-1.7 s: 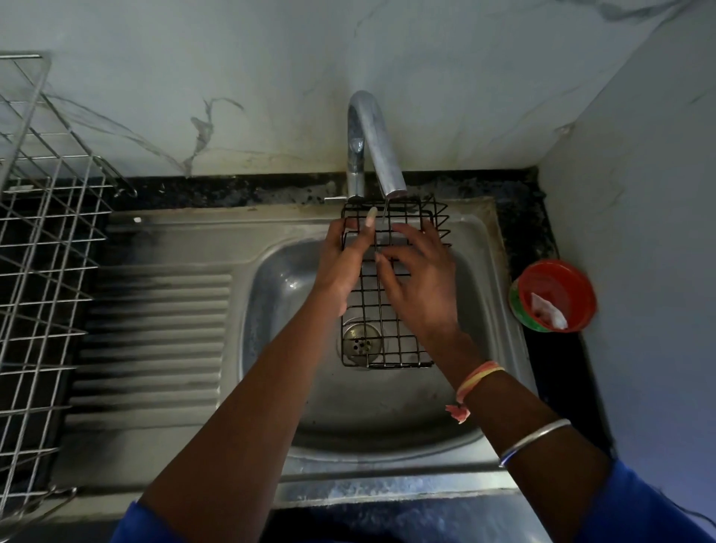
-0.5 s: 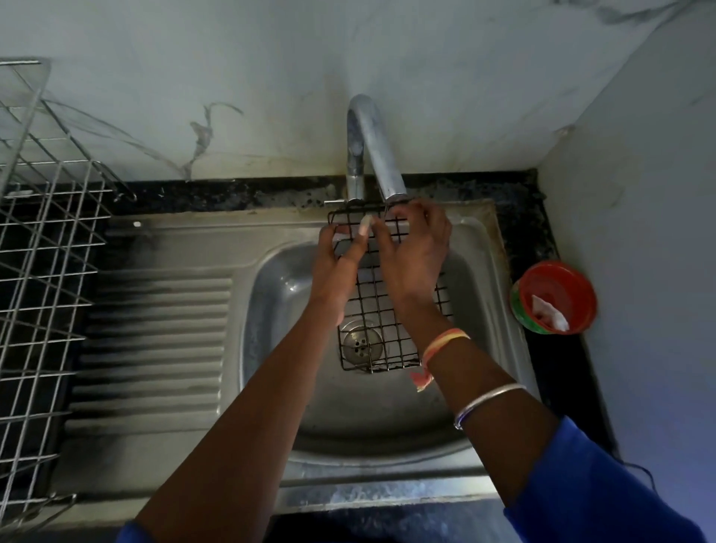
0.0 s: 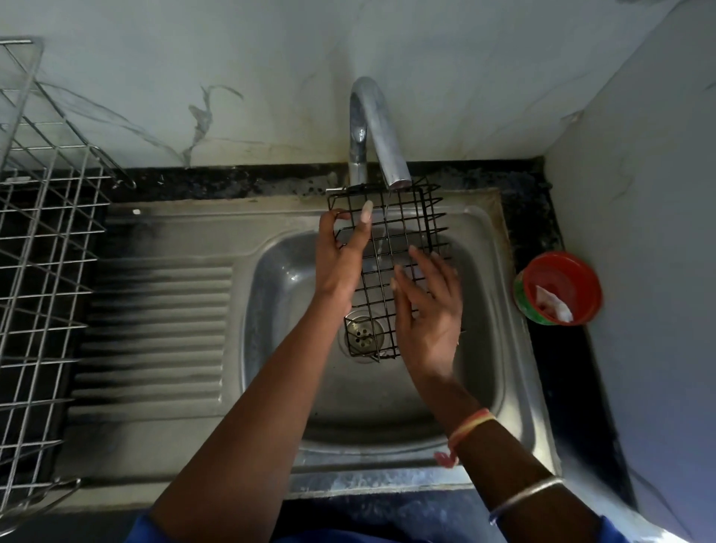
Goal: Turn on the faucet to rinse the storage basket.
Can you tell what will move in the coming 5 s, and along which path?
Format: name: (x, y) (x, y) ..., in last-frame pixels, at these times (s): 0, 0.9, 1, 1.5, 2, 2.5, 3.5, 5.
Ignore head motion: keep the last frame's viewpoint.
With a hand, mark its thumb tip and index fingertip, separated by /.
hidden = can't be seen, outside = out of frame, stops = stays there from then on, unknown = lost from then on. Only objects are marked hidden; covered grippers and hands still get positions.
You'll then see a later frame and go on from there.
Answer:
black wire storage basket: (392, 270) (334, 234) (328, 224) (324, 247) (333, 250) (321, 237) (311, 250) (318, 250)
left hand: (369, 211)/(359, 218) (325, 217)/(300, 229) (330, 218)/(301, 234) (340, 252)/(299, 266) (353, 258)/(302, 267) (345, 256)/(299, 266) (319, 276)/(280, 296) (319, 270)/(279, 283)
right hand: (400, 282)/(399, 268) (378, 244)/(402, 201) (384, 245)/(405, 211) (347, 223)/(360, 193) (354, 220)/(367, 192) (395, 217)/(393, 215) (374, 219)/(380, 209) (395, 210)/(383, 230)

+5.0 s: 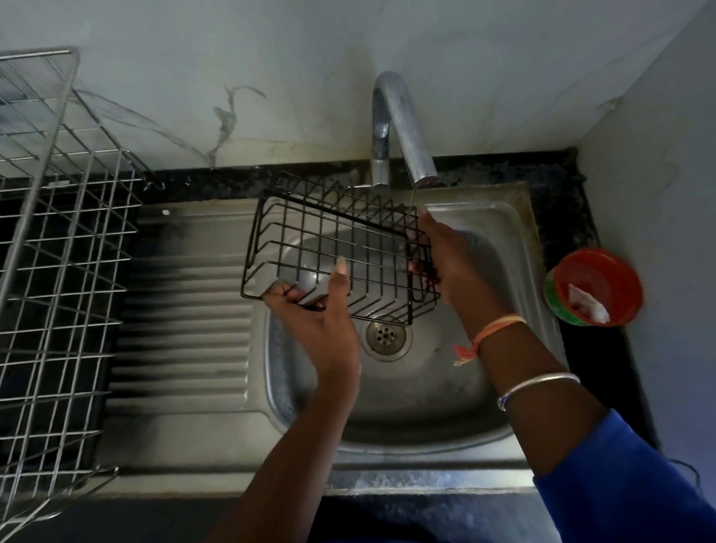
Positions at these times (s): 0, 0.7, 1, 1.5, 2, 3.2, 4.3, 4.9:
black wire storage basket: (341, 249) (425, 268) (462, 268) (475, 270) (474, 270) (457, 263) (434, 257) (427, 256)
left hand: (343, 269)/(303, 282) (377, 261)/(340, 268) (417, 248)/(372, 224) (414, 196)/(410, 205) (401, 205)/(414, 216) (390, 212)/(368, 222) (413, 209)/(418, 204) (420, 191)/(433, 188)
right hand: (419, 207)/(407, 227) (502, 207)/(497, 210) (538, 197)/(531, 202) (571, 203)/(561, 209) (570, 205)/(565, 199) (512, 188)/(513, 183) (474, 182)/(473, 182) (458, 200)/(460, 201)

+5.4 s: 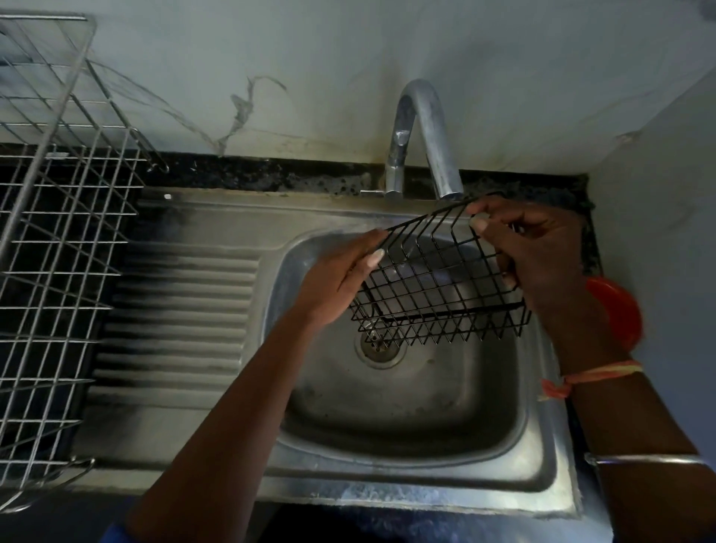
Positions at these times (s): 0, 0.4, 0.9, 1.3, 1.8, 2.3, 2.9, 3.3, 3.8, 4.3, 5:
black wire storage basket: (439, 277) (428, 289) (398, 285) (397, 294) (384, 287) (367, 289) (389, 303) (384, 299) (377, 276) (371, 262) (334, 236)
left hand: (379, 251)/(380, 230) (384, 314)/(382, 253) (405, 293)/(363, 264) (405, 297)/(357, 280) (399, 301)/(351, 286) (348, 294)/(332, 284) (353, 288)/(356, 292) (346, 285)/(356, 303) (347, 268)/(342, 272) (340, 253)/(337, 262) (307, 248)/(307, 257)
right hand: (481, 219)/(483, 227) (471, 214)/(462, 220) (404, 201)/(397, 188) (385, 217)/(390, 198) (407, 212)/(411, 186) (409, 197)/(406, 218) (395, 196)/(395, 208) (395, 264)/(403, 214) (408, 190)/(398, 187) (391, 207)/(406, 175) (396, 241)/(398, 210)

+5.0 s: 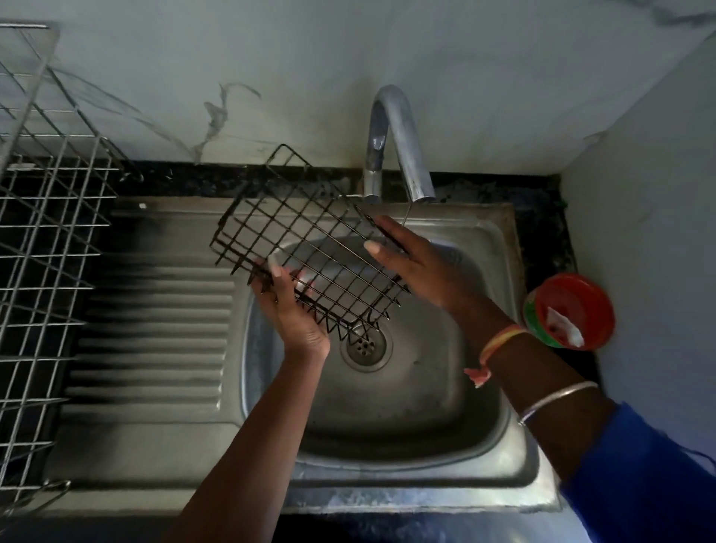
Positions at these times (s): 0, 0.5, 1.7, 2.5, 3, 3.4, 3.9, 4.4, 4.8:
black wire storage basket: (311, 243) (314, 243) (380, 282) (373, 287) (386, 281) (411, 268) (397, 249) (412, 257) (393, 250)
left hand: (283, 255)/(286, 264) (299, 285)/(275, 274) (321, 283)/(321, 293) (341, 228)/(350, 240) (374, 276)/(364, 259) (343, 261)/(353, 257) (319, 253)/(332, 249) (334, 253)/(345, 247) (316, 253)/(329, 247)
right hand: (372, 246)/(375, 214) (407, 230)/(400, 229) (442, 214)/(450, 260) (383, 226)/(375, 226) (377, 221)/(367, 222) (373, 223)/(368, 217) (389, 289)/(381, 241) (380, 293)/(369, 239) (377, 284)/(372, 235)

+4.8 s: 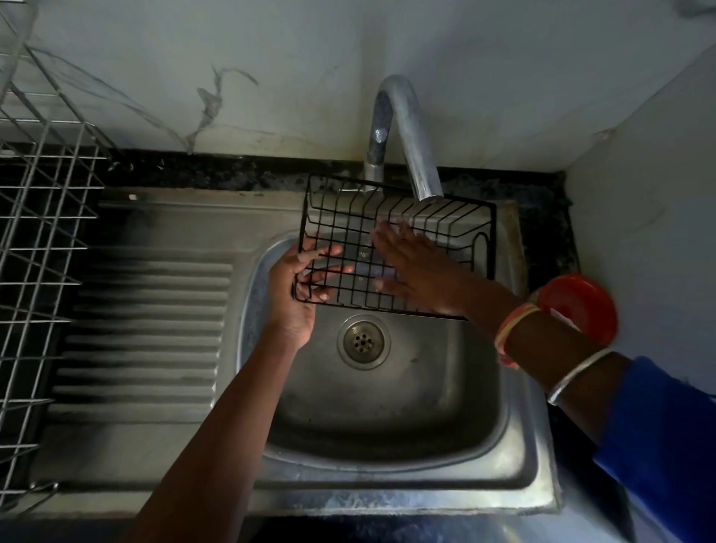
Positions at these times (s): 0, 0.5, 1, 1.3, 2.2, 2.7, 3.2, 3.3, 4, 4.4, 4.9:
black wire storage basket: (395, 247) (394, 247) (408, 262) (411, 265) (410, 257) (427, 270) (415, 262) (402, 260) (379, 263) (383, 262) (373, 252)
left hand: (315, 250)/(329, 243) (323, 249)/(328, 239) (334, 263)/(336, 252) (336, 268)/(342, 256) (323, 266)/(340, 257) (349, 265)/(362, 257) (332, 267)/(348, 259) (323, 265)/(337, 256) (300, 278)/(313, 266) (314, 278)/(315, 261) (308, 270)/(298, 248)
right hand: (378, 282)/(373, 231) (386, 271)/(384, 236) (398, 263)/(391, 264) (394, 248)/(400, 252) (395, 247)/(386, 232) (382, 254)/(378, 220) (399, 266)/(398, 229) (411, 263)/(413, 230) (373, 260)/(370, 239) (409, 269)/(414, 258) (395, 265)/(400, 259)

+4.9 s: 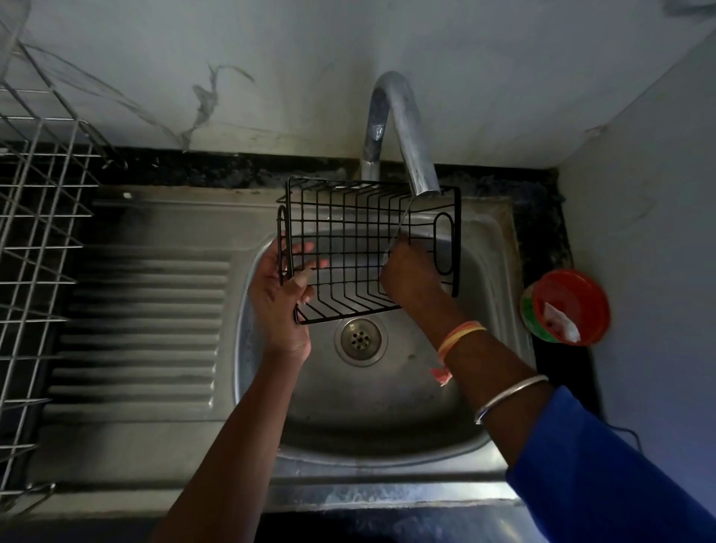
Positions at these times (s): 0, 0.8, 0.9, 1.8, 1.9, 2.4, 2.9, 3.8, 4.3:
black wire storage basket: (370, 249) (411, 241) (394, 235) (414, 235) (415, 235) (422, 235) (453, 229) (432, 213) (449, 207)
left hand: (305, 266)/(296, 245) (332, 257)/(340, 240) (319, 254)/(327, 233) (338, 251)/(346, 233) (340, 251)/(347, 233) (342, 247)/(352, 225) (362, 245)/(373, 224) (341, 229)/(353, 199) (361, 215)/(362, 184)
right hand: (392, 262)/(397, 256) (368, 254)/(357, 263) (392, 243)/(383, 254) (390, 282)/(403, 276) (390, 278)/(400, 268) (396, 257)/(394, 247) (375, 238)/(361, 225) (385, 231)/(371, 216) (392, 235)/(409, 224)

